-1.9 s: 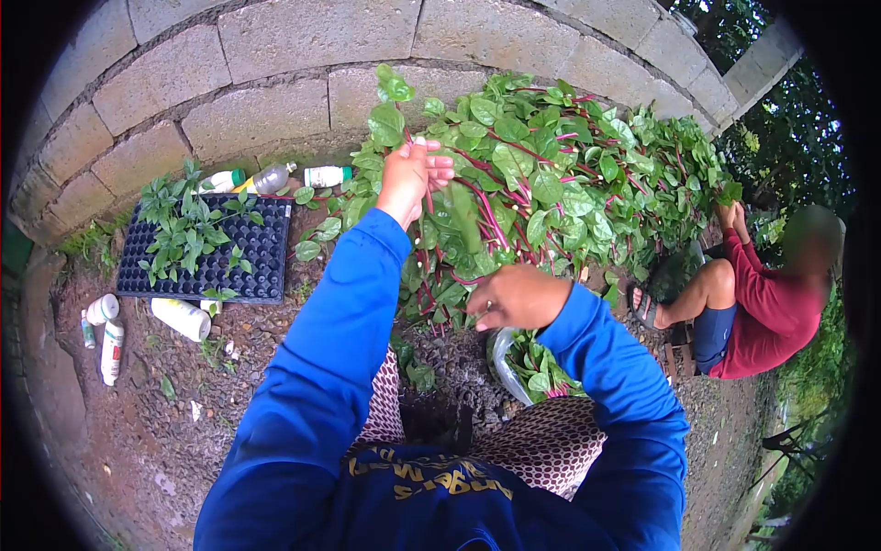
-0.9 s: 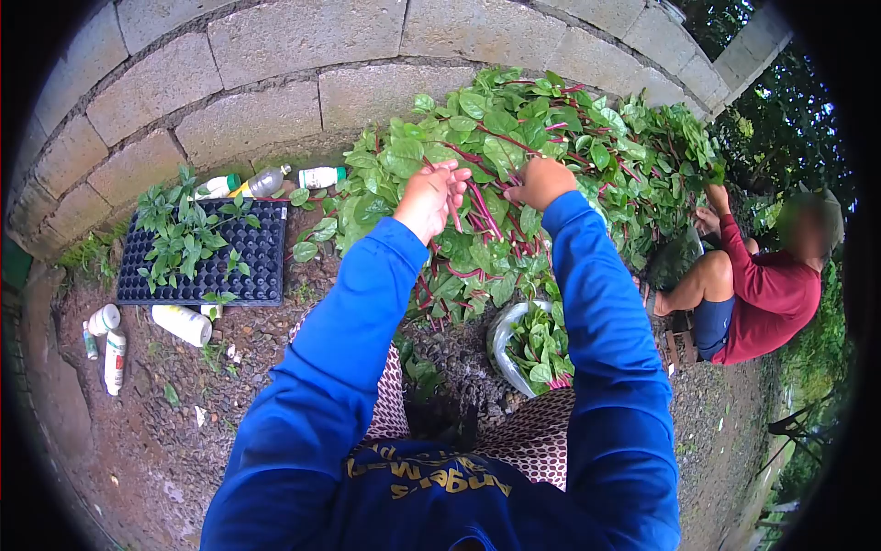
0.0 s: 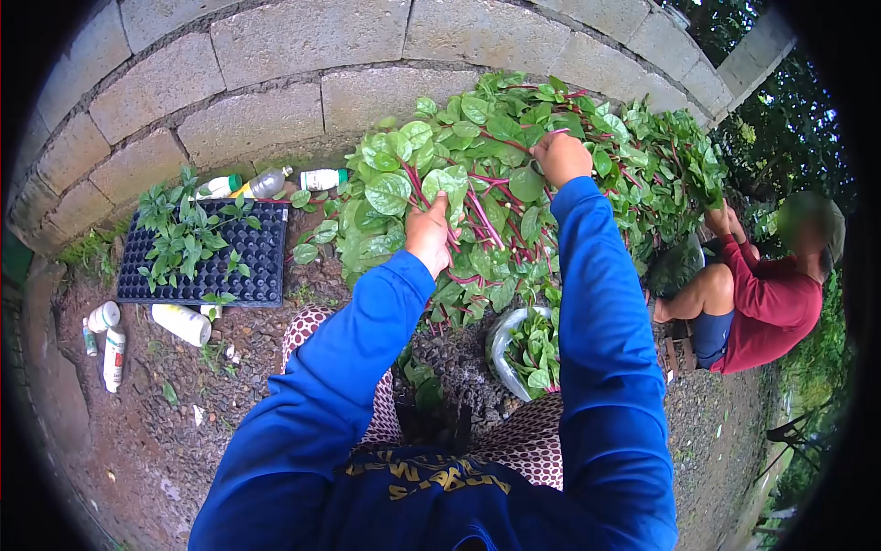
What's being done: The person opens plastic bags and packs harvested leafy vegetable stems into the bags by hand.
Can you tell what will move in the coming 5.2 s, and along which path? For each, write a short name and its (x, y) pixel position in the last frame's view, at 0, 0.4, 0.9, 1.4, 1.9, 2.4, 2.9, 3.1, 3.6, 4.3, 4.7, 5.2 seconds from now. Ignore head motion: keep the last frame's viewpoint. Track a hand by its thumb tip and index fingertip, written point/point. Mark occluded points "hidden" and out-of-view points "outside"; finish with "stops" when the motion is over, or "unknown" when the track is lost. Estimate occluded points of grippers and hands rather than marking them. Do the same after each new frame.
bunch of red-stemmed leafy greens: (410, 186) (415, 194) (402, 196) (401, 201) (397, 199) (408, 194) (419, 176) (409, 184) (404, 192) (416, 182) (408, 187) (418, 190)
left hand: (442, 192)/(445, 194) (453, 197)/(459, 201) (442, 194)/(439, 210) (451, 204)/(449, 204) (452, 211)/(453, 215) (457, 205)/(457, 209) (467, 192)/(468, 211) (458, 210)/(458, 214) (443, 205)/(445, 210) (461, 203)/(465, 209) (460, 211)/(462, 215) (468, 217)/(470, 218)
right hand: (531, 151)/(542, 151) (466, 226)/(467, 215) (557, 150)/(561, 147) (497, 216)/(502, 200) (518, 113)/(518, 109) (555, 144)/(551, 137) (488, 227)/(491, 224) (497, 205)/(501, 196) (514, 194)/(523, 174) (549, 137)/(540, 130) (548, 157)/(548, 156) (497, 154)/(484, 138)

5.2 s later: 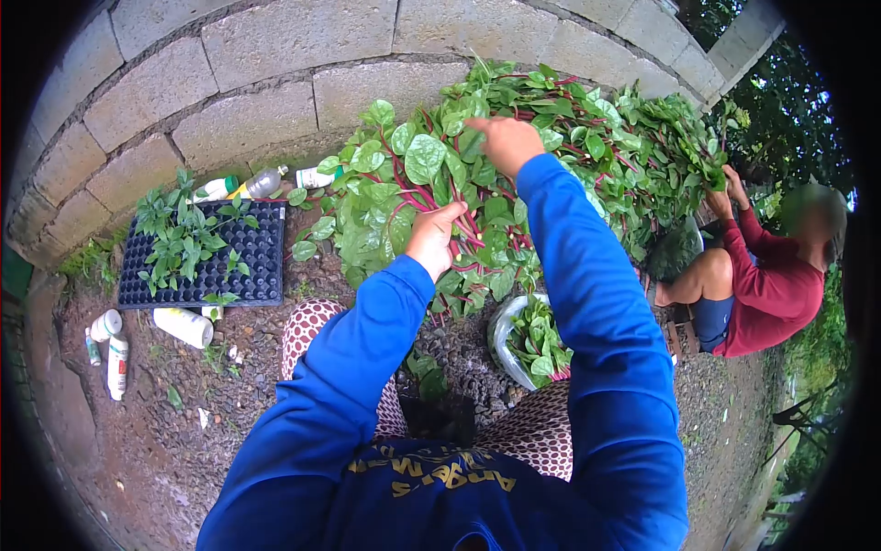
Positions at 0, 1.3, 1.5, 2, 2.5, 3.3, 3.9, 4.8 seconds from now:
bunch of red-stemmed leafy greens: (413, 179) (391, 163) (386, 157) (387, 162) (392, 160) (411, 177) stops
left hand: (463, 203)/(465, 205) (433, 188)/(433, 193) (429, 177)/(432, 179) (425, 185)/(430, 187) (432, 184)/(435, 186) (458, 192)/(455, 197) (458, 186)/(455, 190) (455, 188)/(450, 190)
right hand: (489, 141)/(476, 126) (499, 183)/(513, 191) (482, 181)/(479, 205) (467, 183)/(471, 193) (555, 133)/(557, 132) (511, 238)/(523, 234) (474, 214)/(478, 205) (524, 125)/(527, 127)

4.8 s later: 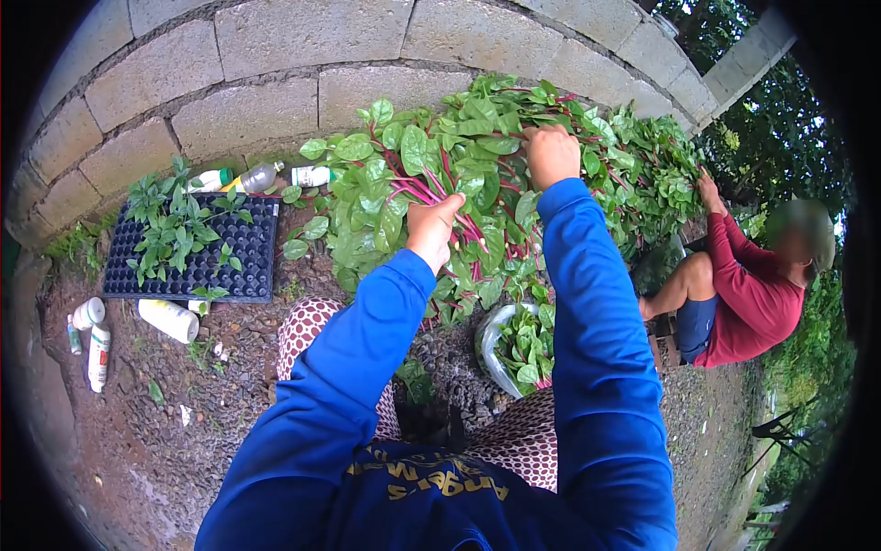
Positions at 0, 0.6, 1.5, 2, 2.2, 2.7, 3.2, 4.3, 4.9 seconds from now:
bunch of red-stemmed leafy greens: (413, 179) (399, 179) (417, 171) (408, 176) (413, 175) (511, 174) (623, 302) (526, 345) (534, 330)
clear plastic bag: (515, 350) (515, 350) (515, 350) (515, 350) (515, 350) (515, 350) (560, 350) (549, 341) (548, 344)
left hand: (458, 195)/(453, 197) (447, 190)/(443, 196) (450, 196)/(448, 200) (444, 197)/(442, 197) (449, 199)/(444, 199) (536, 253)/(516, 220) (554, 310)/(550, 299) (528, 294)/(529, 286) (519, 291)/(521, 286)
right hand: (528, 139)/(530, 141) (489, 182)/(493, 181) (533, 179)/(542, 177) (586, 117)/(584, 113) (475, 197)/(475, 197) (496, 206)/(492, 190) (621, 345)/(620, 338) (539, 373)/(542, 353) (550, 330)/(549, 326)

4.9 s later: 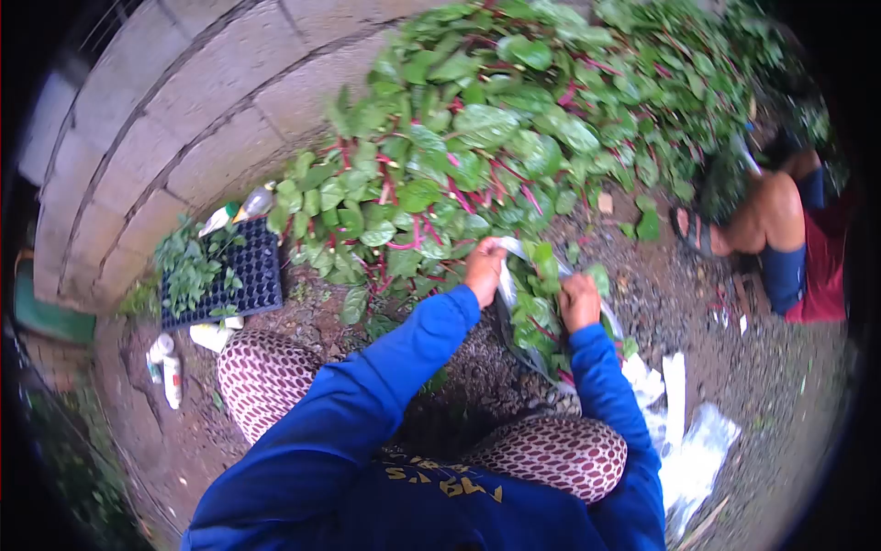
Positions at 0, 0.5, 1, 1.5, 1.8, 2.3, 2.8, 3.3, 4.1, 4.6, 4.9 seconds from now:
bunch of red-stemmed leafy greens: hidden hidden (316, 211) (295, 215) (286, 222) (279, 223) (299, 238) (293, 252) (297, 286) (297, 291) (282, 322)
clear plastic bag: (544, 317) (526, 300) (493, 308) (462, 327) stops
left hand: (504, 249)/(508, 242) (338, 195)/(341, 205) (303, 207)/(319, 225) (308, 226)/(322, 230) (297, 221)/(313, 220) (285, 222)/(304, 229) (322, 244)/(343, 237) (309, 262)/(329, 263) (315, 284)/(326, 282) (314, 287)/(320, 285) (295, 327)/(308, 320)
right hand: (563, 293)/(560, 287) (542, 284)/(543, 281) (466, 270)/(487, 271) (304, 203)/(327, 220) (288, 232)/(301, 227) (294, 173)/(301, 165) (270, 192)/(282, 161) (326, 162)/(330, 150) (346, 214)/(324, 178) (257, 180)/(257, 149) (305, 330)/(299, 316)

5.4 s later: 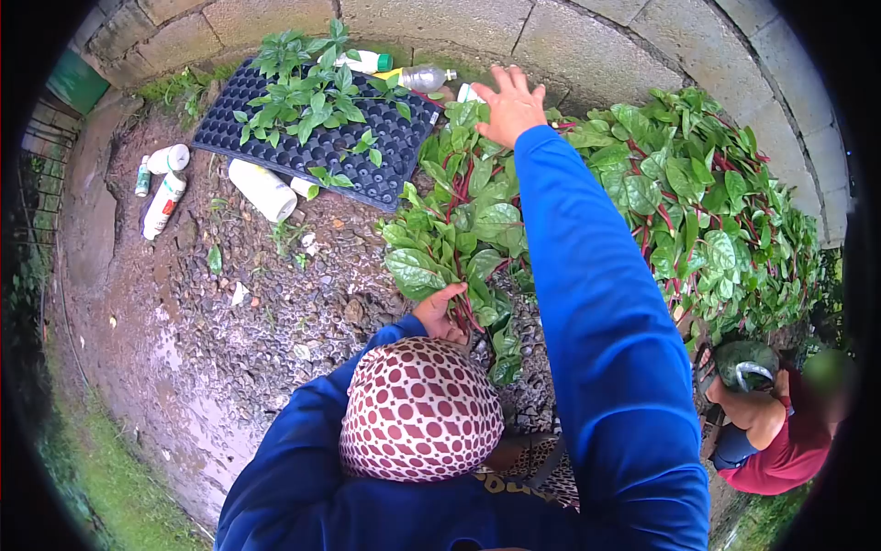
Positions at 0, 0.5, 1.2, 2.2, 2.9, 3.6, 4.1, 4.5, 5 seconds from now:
bunch of red-stemmed leafy greens: (434, 262) (390, 264) (333, 304) (426, 236) (442, 235) (444, 233) (445, 240) (442, 239) (438, 235)
left hand: (460, 286)/(467, 302) (422, 295)/(449, 310) (364, 313)/(374, 318) (465, 256)/(471, 259) (474, 262)/(478, 264) (472, 259)/(478, 260) (471, 264)/(476, 262) (469, 263)/(476, 263) (467, 261)/(469, 260)
right hand: (481, 126)/(479, 84) (532, 174)/(534, 135) (457, 264)/(455, 247) (538, 229)/(543, 233) (527, 274)/(535, 272) (511, 252)/(517, 256) (514, 281)/(523, 280) (522, 261)/(528, 261) (512, 212)/(522, 219)

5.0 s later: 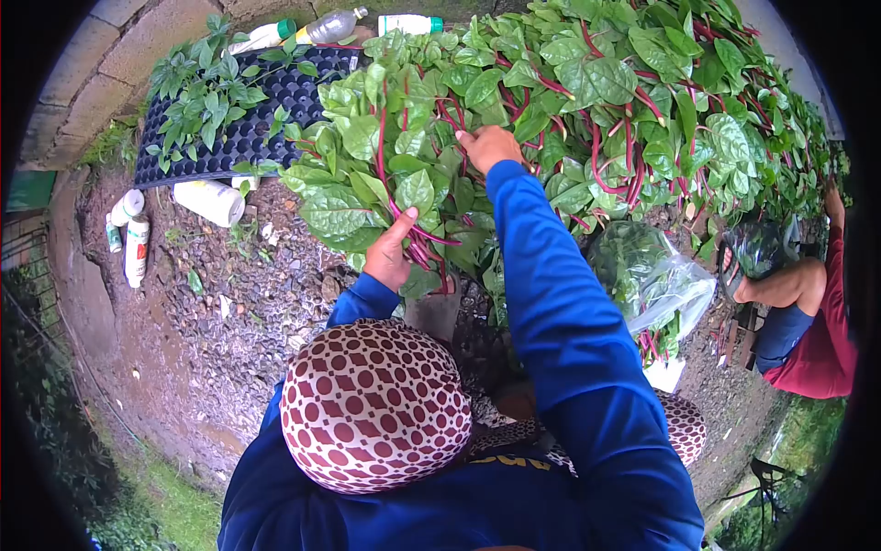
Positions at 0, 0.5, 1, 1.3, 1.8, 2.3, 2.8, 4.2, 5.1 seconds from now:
bunch of red-stemmed leafy greens: (372, 190) (370, 189) (364, 184) (373, 173) (384, 176) (389, 172) (772, 259) (630, 269) (663, 313)
clear plastic bag: (650, 280) (650, 280) (650, 280) (650, 280) (650, 280) (650, 280) (650, 280) (669, 298) (631, 270)
left hand: (411, 209)/(419, 206) (406, 207)/(418, 205) (398, 199)/(412, 199) (407, 193)/(419, 193) (420, 199)/(428, 199) (434, 209)/(433, 202) (743, 352)/(811, 276) (695, 258)/(690, 255) (655, 351)/(681, 343)
right hand: (462, 135)/(477, 140) (458, 140)/(472, 144) (458, 162)/(470, 157) (430, 198)/(442, 195) (512, 125)/(528, 118) (405, 207)/(446, 174) (794, 255)/(775, 221) (659, 281)/(665, 271) (663, 355)/(666, 349)

